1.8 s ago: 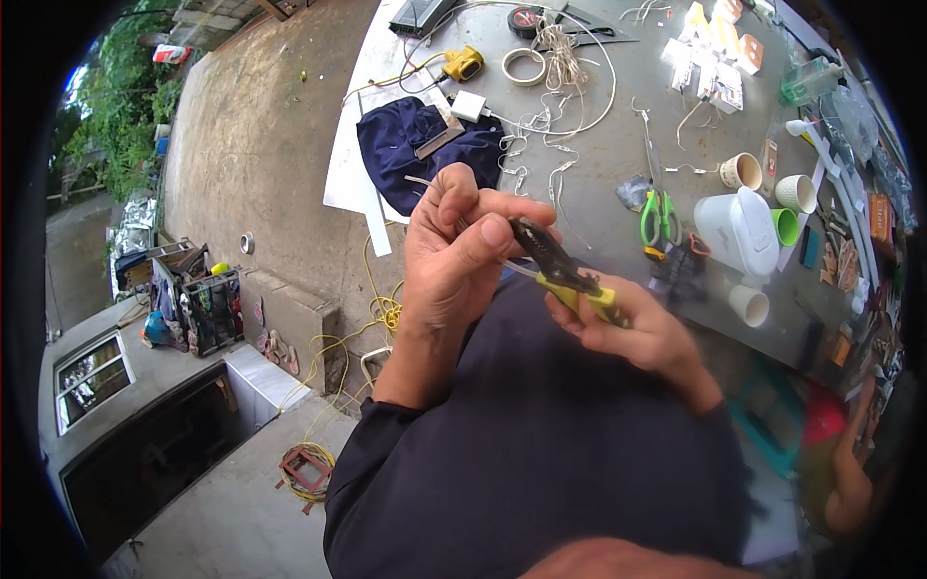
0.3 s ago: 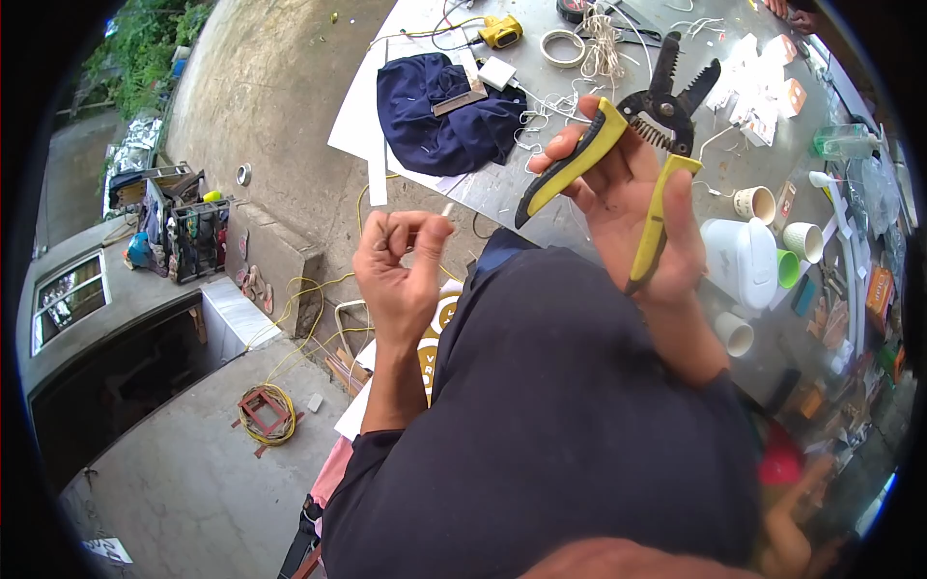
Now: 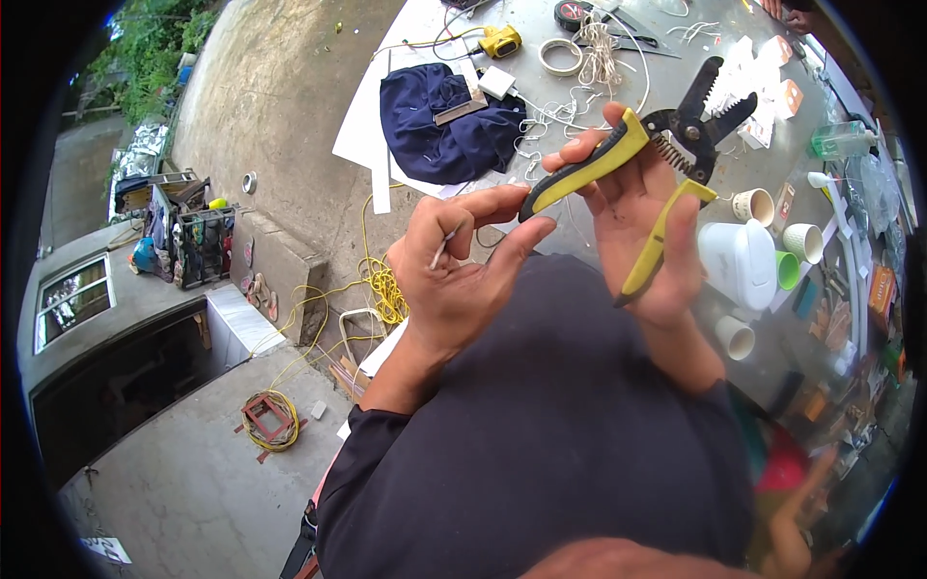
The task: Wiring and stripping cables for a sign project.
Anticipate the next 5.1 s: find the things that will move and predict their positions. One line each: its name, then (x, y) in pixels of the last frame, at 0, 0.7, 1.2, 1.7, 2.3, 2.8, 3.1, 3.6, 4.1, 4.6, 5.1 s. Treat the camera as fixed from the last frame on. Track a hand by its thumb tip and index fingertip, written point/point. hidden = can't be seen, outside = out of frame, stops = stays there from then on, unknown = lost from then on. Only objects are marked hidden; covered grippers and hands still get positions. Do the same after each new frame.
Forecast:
yellow-handled wire stripper: (659, 162) (729, 179) (714, 169) (724, 198) (709, 181) (680, 232) (617, 237) (590, 217) (547, 216) (510, 202) (492, 207)
short piece of two-core wire: (446, 243) (532, 280) (536, 290) (529, 273) (569, 260) (561, 180) (544, 171) (515, 146) (462, 127) (434, 137) (419, 150)
left hand: (537, 220)/(473, 236) (631, 302)/(562, 272) (627, 292)/(570, 277) (612, 286)/(560, 272) (635, 271)/(582, 259) (547, 184)/(564, 184) (536, 174)/(541, 164) (507, 149)/(511, 143) (456, 135)/(463, 127) (427, 145)/(440, 129) (414, 161)/(419, 150)
right hand: (713, 205)/(605, 103) (753, 233)/(690, 106) (745, 197)/(662, 105) (790, 251)/(701, 115) (738, 178)/(668, 111) (650, 227)/(647, 221) (585, 244)/(597, 236) (552, 224)/(588, 213) (510, 226)/(547, 206) (488, 211)/(520, 186) (489, 219)/(509, 181)

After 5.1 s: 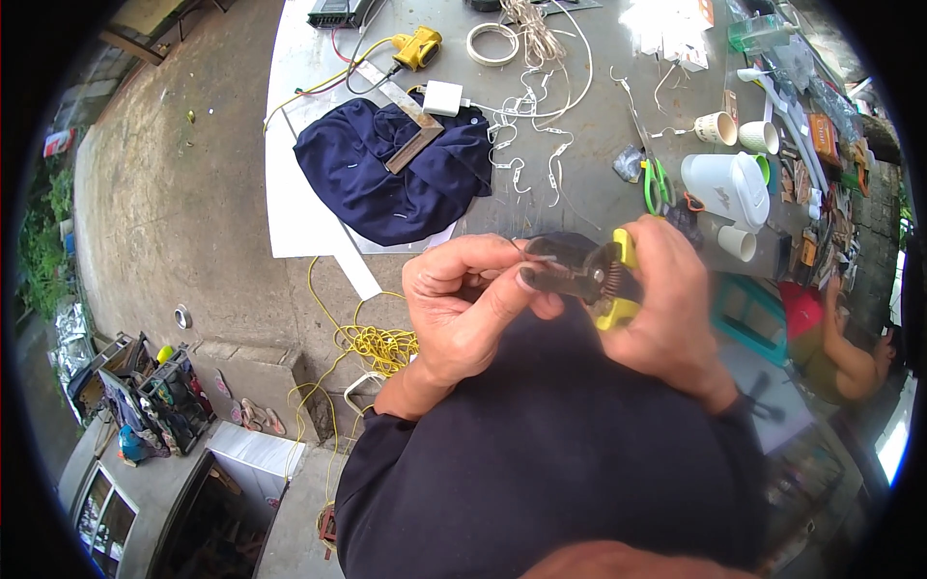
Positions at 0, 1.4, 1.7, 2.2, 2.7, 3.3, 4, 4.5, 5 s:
yellow-handled wire stripper: (605, 276) (596, 262) (594, 261) (593, 258) (598, 255) (594, 257) (595, 256) (589, 264) (591, 277)
short piece of two-core wire: (527, 256) (547, 232) (545, 231) (540, 230) (543, 225) (534, 235) (539, 233) (535, 240) (554, 267)
left hand: (528, 274)/(532, 258) (530, 256)/(536, 235) (528, 249)/(533, 228) (521, 246)/(527, 230) (529, 238)/(530, 221) (531, 238)/(528, 230) (534, 240)/(529, 235) (536, 248)/(549, 248) (551, 275)/(557, 281)
right hand: (597, 287)/(620, 245) (563, 296)/(583, 268) (561, 293)/(585, 267) (562, 282)/(592, 256) (568, 276)/(598, 252) (572, 273)/(600, 247) (572, 275)/(601, 247) (566, 284)/(596, 258) (566, 306)/(587, 278)

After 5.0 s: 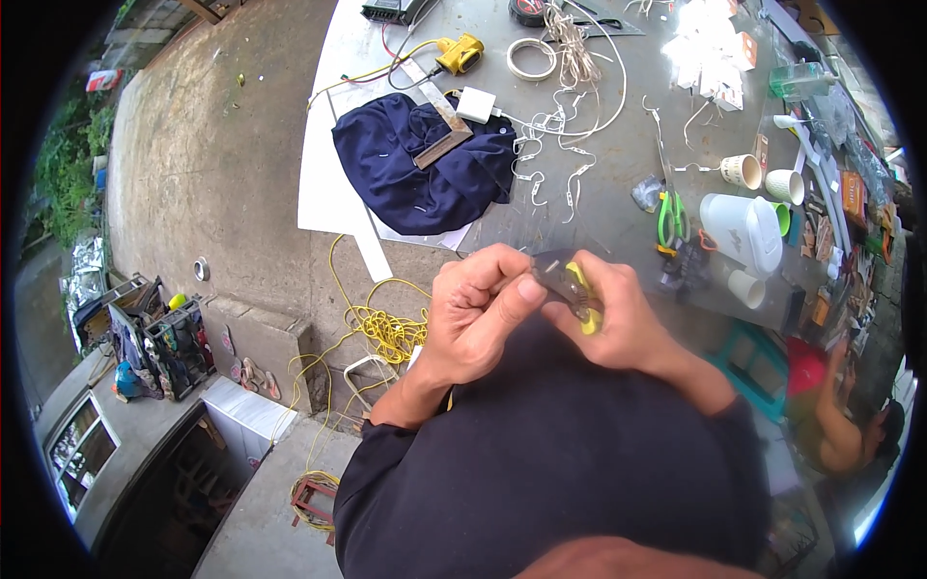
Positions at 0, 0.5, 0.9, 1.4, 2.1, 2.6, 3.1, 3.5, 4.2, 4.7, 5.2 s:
yellow-handled wire stripper: (578, 291) (708, 254) (635, 277) (612, 283) (610, 218) stops
short piece of two-core wire: (533, 272) (481, 297) (508, 285) (570, 268) (472, 227) (593, 230) (598, 261) (514, 231) (512, 246) (514, 226) (483, 238)
left hand: (528, 279)/(535, 286) (449, 295)/(464, 299) (588, 318)/(534, 236) (592, 271)/(582, 248) (482, 237)/(489, 226) (578, 223)/(581, 225) (588, 270)/(583, 277) (560, 246)/(568, 241) (548, 252)/(543, 249) (512, 225)/(505, 222) (518, 228)/(510, 224)
right hand: (549, 314)/(573, 292) (691, 252)/(679, 256) (621, 292)/(652, 270) (616, 287)/(636, 267) (605, 232)/(625, 205) (647, 239)/(670, 216) (636, 261)/(626, 270) (607, 256)/(615, 230) (594, 247)/(587, 247) (575, 245)/(582, 210) (549, 233)/(556, 225)

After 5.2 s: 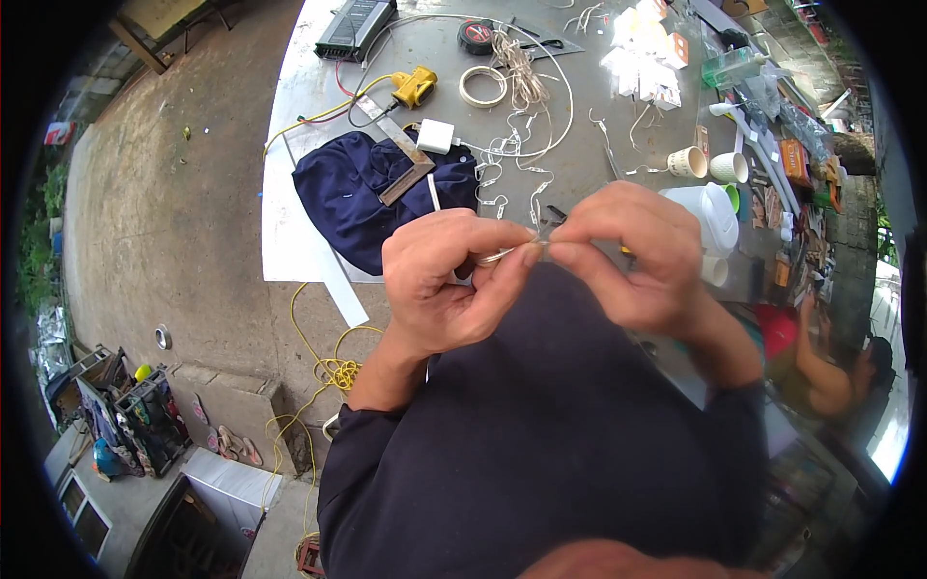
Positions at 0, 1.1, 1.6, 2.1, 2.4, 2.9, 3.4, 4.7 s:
short piece of two-core wire: (497, 256) (458, 236) (497, 254) (513, 248) (511, 260) (521, 286) (505, 257) (531, 302)
left hand: (526, 242)/(521, 239) (514, 239)/(518, 235) (524, 254)/(519, 249) (538, 254)/(545, 237) (529, 279)/(531, 265) (543, 313)/(542, 301) (532, 279)/(542, 267) (564, 324)/(559, 315)
right hand: (560, 242)/(566, 233) (545, 233)/(558, 232) (571, 252)/(576, 242) (566, 268)/(573, 258) (590, 251)/(598, 224) (585, 299)/(583, 296) (596, 252)/(584, 250) (602, 306)/(597, 305)

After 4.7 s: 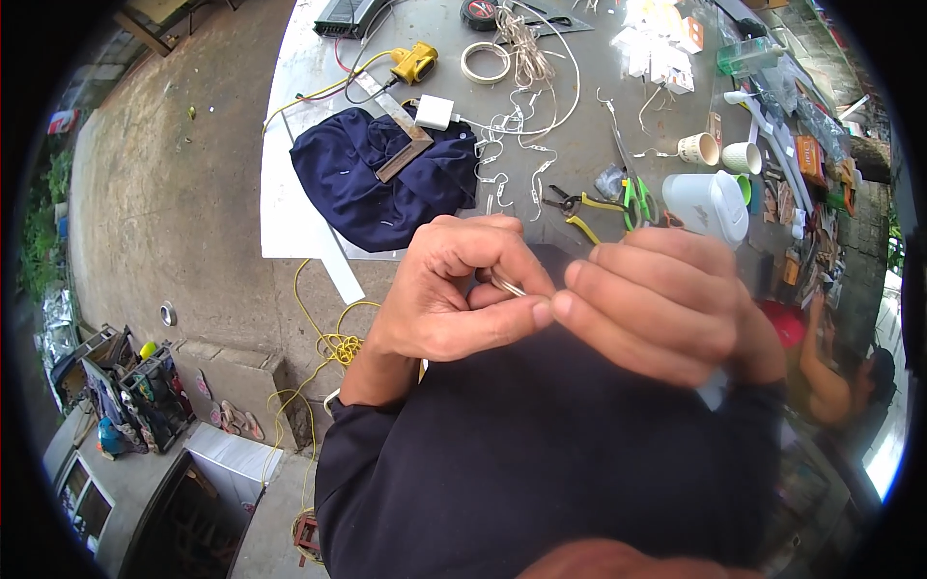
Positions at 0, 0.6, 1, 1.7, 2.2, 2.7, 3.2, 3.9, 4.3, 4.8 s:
short piece of two-core wire: (510, 287) (589, 292) (657, 300) (674, 265) (648, 221) (638, 181) (615, 187) (684, 228) (722, 207) hidden
left hand: (546, 311)/(540, 301) (609, 295)/(608, 287) (674, 315)/(667, 310) (688, 274)/(678, 273) (657, 227)/(648, 227) (647, 190)/(650, 189) (587, 159)/(597, 140) (669, 235)/(675, 223) (704, 223)/(707, 207) (670, 217)/(664, 206)
right hand: (588, 295)/(581, 293) (674, 251)/(679, 220) (696, 293)/(705, 286) (711, 261)/(719, 254) (678, 216)/(660, 198) (643, 252)/(633, 242) (656, 234)/(640, 228) (702, 233)/(702, 220) (720, 228)/(733, 216) (716, 243)/(723, 226)

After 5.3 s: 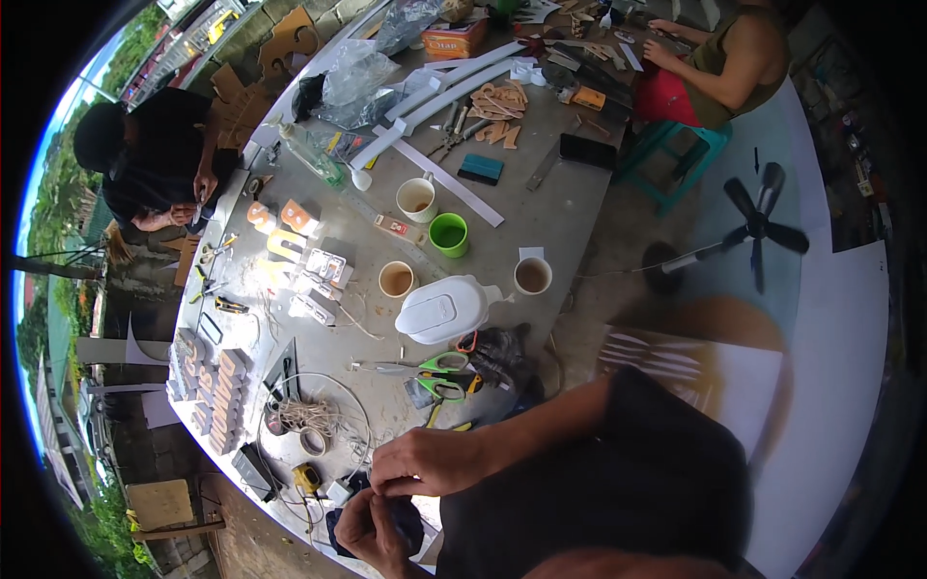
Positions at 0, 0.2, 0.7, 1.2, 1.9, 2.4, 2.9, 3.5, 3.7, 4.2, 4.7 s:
short piece of two-core wire: hidden hidden hidden hidden (386, 533) (383, 520) (379, 509) (371, 497) (360, 485) hidden hidden
left hand: (372, 494)/(379, 492) (388, 495)/(391, 499) (400, 517)/(408, 521) (396, 523)/(400, 524) (385, 535)/(381, 533) (383, 523)/(379, 522) (379, 516)/(380, 513) (373, 498)/(374, 494) (368, 495)/(360, 491) (373, 489)/(372, 485) (372, 487)/(379, 484)
right hand: (394, 496)/(386, 490) (400, 503)/(396, 497) (415, 526)/(412, 522) (411, 536)/(407, 530) (392, 528)/(378, 531) (391, 513)/(374, 518) (389, 501)/(370, 509) (379, 489)/(364, 495) (371, 480)/(356, 487) (381, 476)/(369, 480) (385, 479)/(373, 483)

